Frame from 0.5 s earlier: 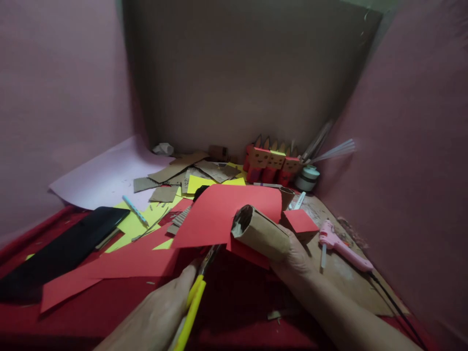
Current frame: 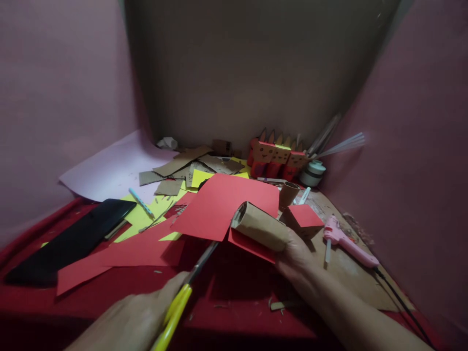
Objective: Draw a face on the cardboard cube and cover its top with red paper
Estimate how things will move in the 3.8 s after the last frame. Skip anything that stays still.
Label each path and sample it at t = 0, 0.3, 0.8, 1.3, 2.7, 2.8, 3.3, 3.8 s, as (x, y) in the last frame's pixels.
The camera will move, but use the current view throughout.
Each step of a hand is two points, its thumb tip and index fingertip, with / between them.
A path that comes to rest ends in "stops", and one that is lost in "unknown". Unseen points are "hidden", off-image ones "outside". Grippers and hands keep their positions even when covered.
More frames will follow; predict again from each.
large red paper sheet: (225, 205) (225, 205) (228, 197) (232, 202) (231, 209) (230, 209) (232, 212) (231, 214)
long brown cardboard tube: (260, 226) (261, 226) (258, 228) (248, 231) (241, 237) (241, 238) (245, 243) (246, 244)
right hand: (260, 228)/(263, 220) (260, 231)/(257, 215) (256, 228)/(253, 218) (254, 236)/(245, 217) (257, 238)/(254, 218) (254, 238)/(249, 218) (250, 235)/(245, 222) (251, 239)/(248, 223)

